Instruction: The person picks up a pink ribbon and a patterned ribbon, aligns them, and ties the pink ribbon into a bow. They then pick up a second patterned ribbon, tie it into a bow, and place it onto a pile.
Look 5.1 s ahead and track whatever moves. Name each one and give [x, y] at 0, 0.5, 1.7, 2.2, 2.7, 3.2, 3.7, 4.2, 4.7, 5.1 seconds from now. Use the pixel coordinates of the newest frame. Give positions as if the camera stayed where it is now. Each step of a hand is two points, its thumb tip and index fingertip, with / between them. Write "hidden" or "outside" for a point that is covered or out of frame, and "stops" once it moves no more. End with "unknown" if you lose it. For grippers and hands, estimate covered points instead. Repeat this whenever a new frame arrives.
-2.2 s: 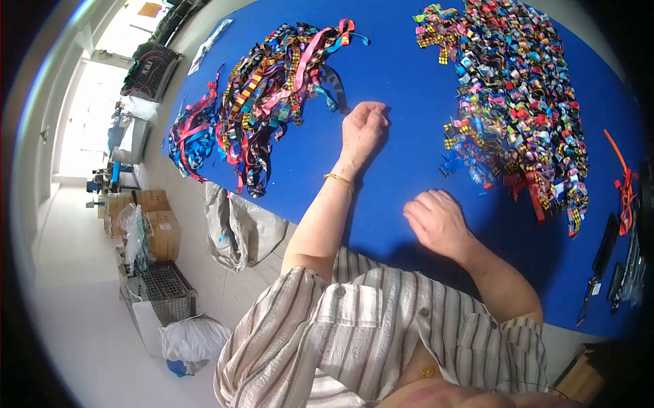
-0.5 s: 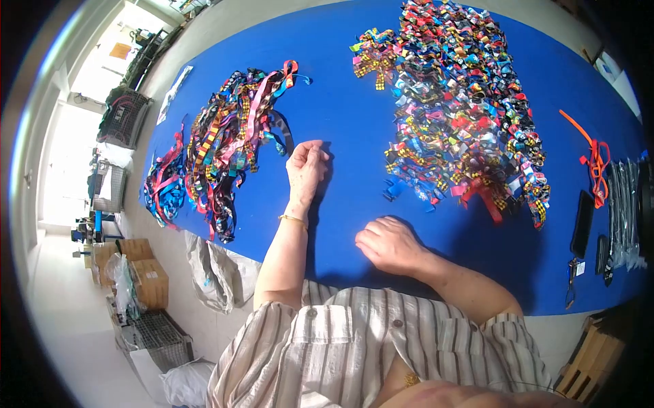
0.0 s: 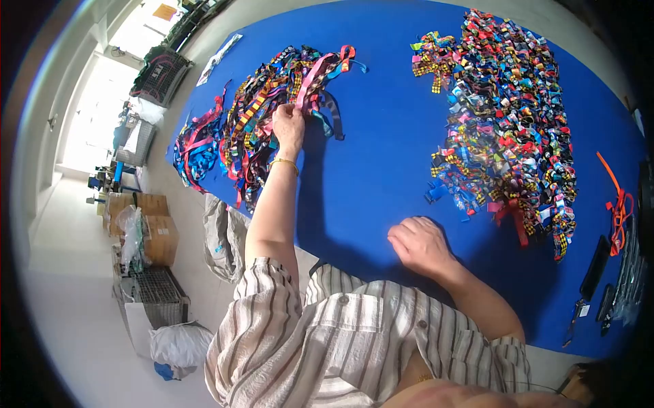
pink printed ribbon: [302, 94] [299, 88] [395, 224] [381, 218] [396, 224] stops
multicolored geometric ribbon with teal end: [319, 116] [319, 116] [319, 116] [319, 116] [319, 116] [319, 116] [316, 115] [313, 127] [330, 140] [343, 149]
left hand: [295, 108]/[292, 108] [289, 103]/[284, 105] [348, 214]/[352, 211] [314, 191]/[315, 193] [318, 189]/[315, 190] [307, 187]/[300, 187] [325, 141]/[317, 135] [341, 165]/[336, 160] [376, 206]/[381, 198] [357, 176]/[359, 169]
right hand: [393, 240]/[396, 236] [394, 239]/[396, 237] [410, 234]/[409, 241] [434, 243]/[433, 251] [472, 255]/[475, 263] [489, 258]/[496, 262] [483, 258]/[486, 258] [461, 260]/[461, 259] [452, 263]/[453, 264] [445, 262]/[445, 265]

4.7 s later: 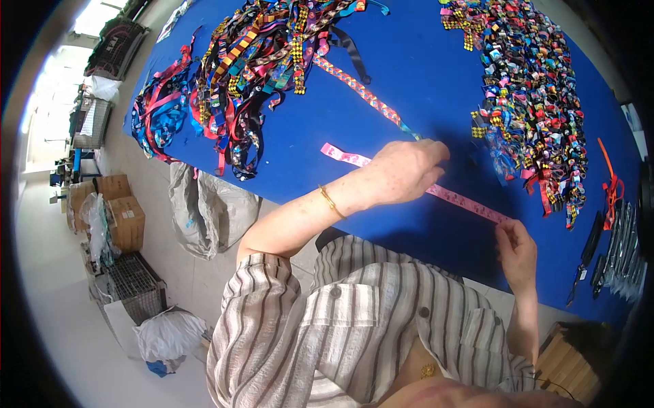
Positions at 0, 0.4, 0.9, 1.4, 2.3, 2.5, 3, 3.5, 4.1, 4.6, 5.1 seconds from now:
multicolored geometric ribbon with teal end: [353, 84] [361, 97] [406, 137] [429, 159] [432, 168] stops
left hand: [437, 167]/[440, 158] [396, 128]/[399, 120] [452, 195]/[458, 184] [404, 146]/[399, 142] [332, 124]/[326, 126] [333, 124]/[324, 124] [383, 158]/[374, 128] [362, 151]/[345, 118] [405, 177]/[400, 136] [393, 173]/[381, 134] [381, 173]/[383, 162]
right hand: [501, 230]/[500, 231] [495, 230]/[494, 232] [466, 217]/[477, 185] [504, 207]/[504, 208] [523, 215]/[524, 220] [525, 216]/[532, 218] [496, 217]/[502, 212] [517, 216]/[519, 213] [495, 208]/[497, 205] [507, 211]/[509, 208] [501, 211]/[505, 207]

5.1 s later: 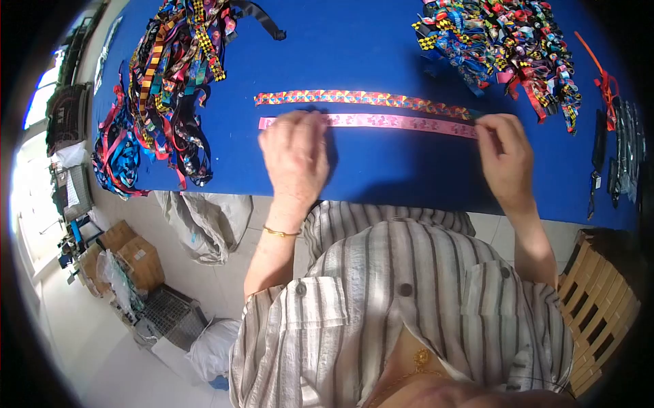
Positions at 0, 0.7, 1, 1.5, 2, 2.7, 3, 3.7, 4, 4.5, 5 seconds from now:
pink printed ribbon: [382, 120] [365, 119] [383, 74] [391, 55] [389, 66] [393, 79] [397, 79] [363, 60] [354, 59] [350, 63] [369, 77]
left hand: [321, 127]/[318, 113] [355, 119]/[352, 114] [378, 71]/[381, 67] [390, 34]/[388, 35] [389, 46]/[391, 42] [397, 61]/[400, 57] [403, 62]/[405, 61] [342, 24]/[353, 31] [333, 24]/[345, 28] [321, 22]/[335, 20] [352, 42]/[366, 43]
right hand: [483, 127]/[486, 121] [378, 125]/[384, 119] [403, 67]/[395, 74] [410, 31]/[404, 28] [404, 44]/[405, 46] [405, 48]/[408, 51] [409, 46]/[410, 48] [375, 81]/[376, 70] [375, 91]/[378, 79] [394, 62]/[391, 60] [405, 53]/[395, 53]

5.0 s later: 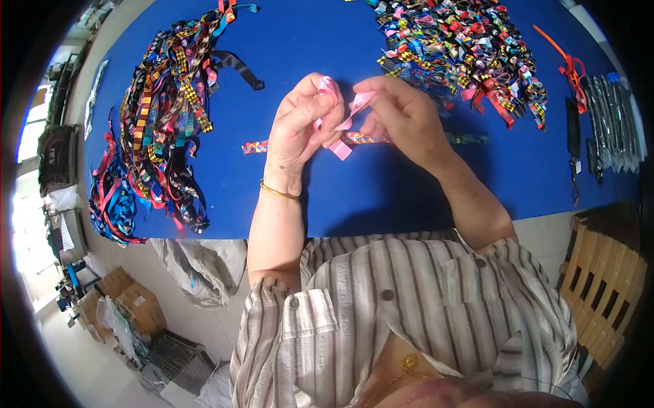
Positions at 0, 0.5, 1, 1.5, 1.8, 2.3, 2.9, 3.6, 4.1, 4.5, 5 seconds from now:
pink printed ribbon: [344, 114] [356, 111] [361, 114] [365, 105] [366, 110] [349, 92] [349, 93] [350, 86] [347, 90] [343, 86] [341, 94]
left hand: [323, 94]/[335, 92] [348, 102]/[363, 107] [357, 106]/[370, 114] [352, 100]/[368, 100] [360, 105]/[373, 105] [342, 89]/[358, 84] [341, 86]/[357, 82] [319, 80]/[337, 66] [308, 83]/[328, 66] [303, 82]/[317, 69] [299, 87]/[314, 82]
right hand: [371, 95]/[362, 96] [370, 92]/[361, 105] [371, 93]/[357, 100] [381, 85]/[365, 81] [381, 85]/[363, 86] [368, 93]/[371, 87] [363, 100]/[366, 101] [382, 80]/[383, 77] [379, 83]/[376, 85] [378, 83]/[378, 87] [375, 87]/[376, 89]

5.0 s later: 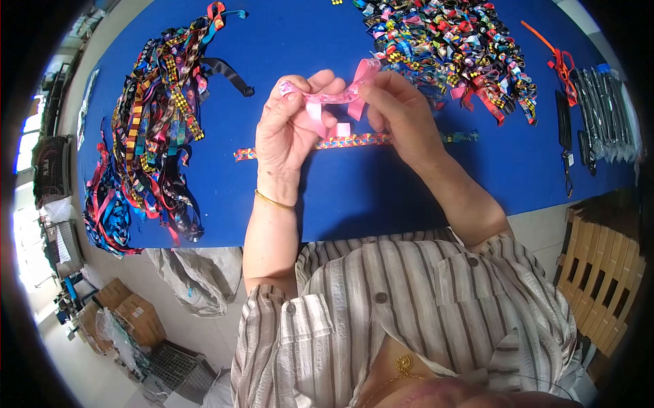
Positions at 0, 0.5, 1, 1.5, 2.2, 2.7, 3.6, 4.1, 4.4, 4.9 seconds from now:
pink printed ribbon: [331, 98] [335, 108] [333, 111] [332, 112] [333, 107] [340, 110] [350, 112] [351, 107] [352, 110] [351, 116]
left hand: [289, 92]/[304, 87] [300, 93]/[313, 87] [314, 85]/[317, 87] [318, 86]/[312, 94] [324, 98]/[326, 90] [336, 100]/[342, 96] [355, 110]/[349, 99] [352, 109]/[342, 108] [351, 108]/[341, 110] [353, 110]/[343, 115]
right hand: [364, 89]/[365, 92] [365, 90]/[366, 96] [357, 99]/[359, 107] [352, 110]/[355, 115] [349, 115]/[355, 120] [353, 118]/[358, 121] [360, 99]/[357, 108] [361, 95]/[360, 99] [362, 92]/[364, 93] [359, 99]/[357, 103]

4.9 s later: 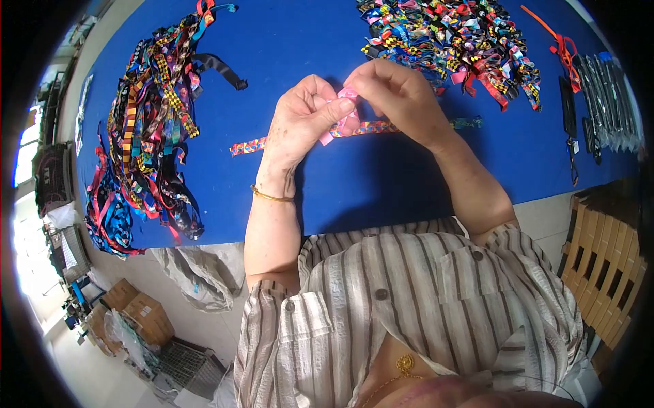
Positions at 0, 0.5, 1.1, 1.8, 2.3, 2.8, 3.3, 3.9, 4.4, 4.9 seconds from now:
pink printed ribbon: [346, 104] [347, 98] [329, 97] [337, 98] [346, 95] [339, 93] [351, 103] [353, 79] [353, 77] [333, 75]
left hand: [348, 98]/[338, 103] [346, 96]/[335, 102] [329, 96]/[311, 100] [340, 113]/[317, 108] [344, 109]/[322, 107] [339, 97]/[325, 103] [346, 101]/[340, 106] [345, 97]/[333, 93] [314, 83]/[309, 65] [320, 80]/[317, 77]
right hand: [354, 86]/[352, 91] [353, 85]/[361, 82] [347, 106]/[345, 93] [354, 110]/[338, 80] [349, 105]/[347, 89] [353, 87]/[352, 91] [358, 83]/[349, 95] [390, 54]/[384, 57] [392, 55]/[384, 53] [370, 65]/[365, 71]

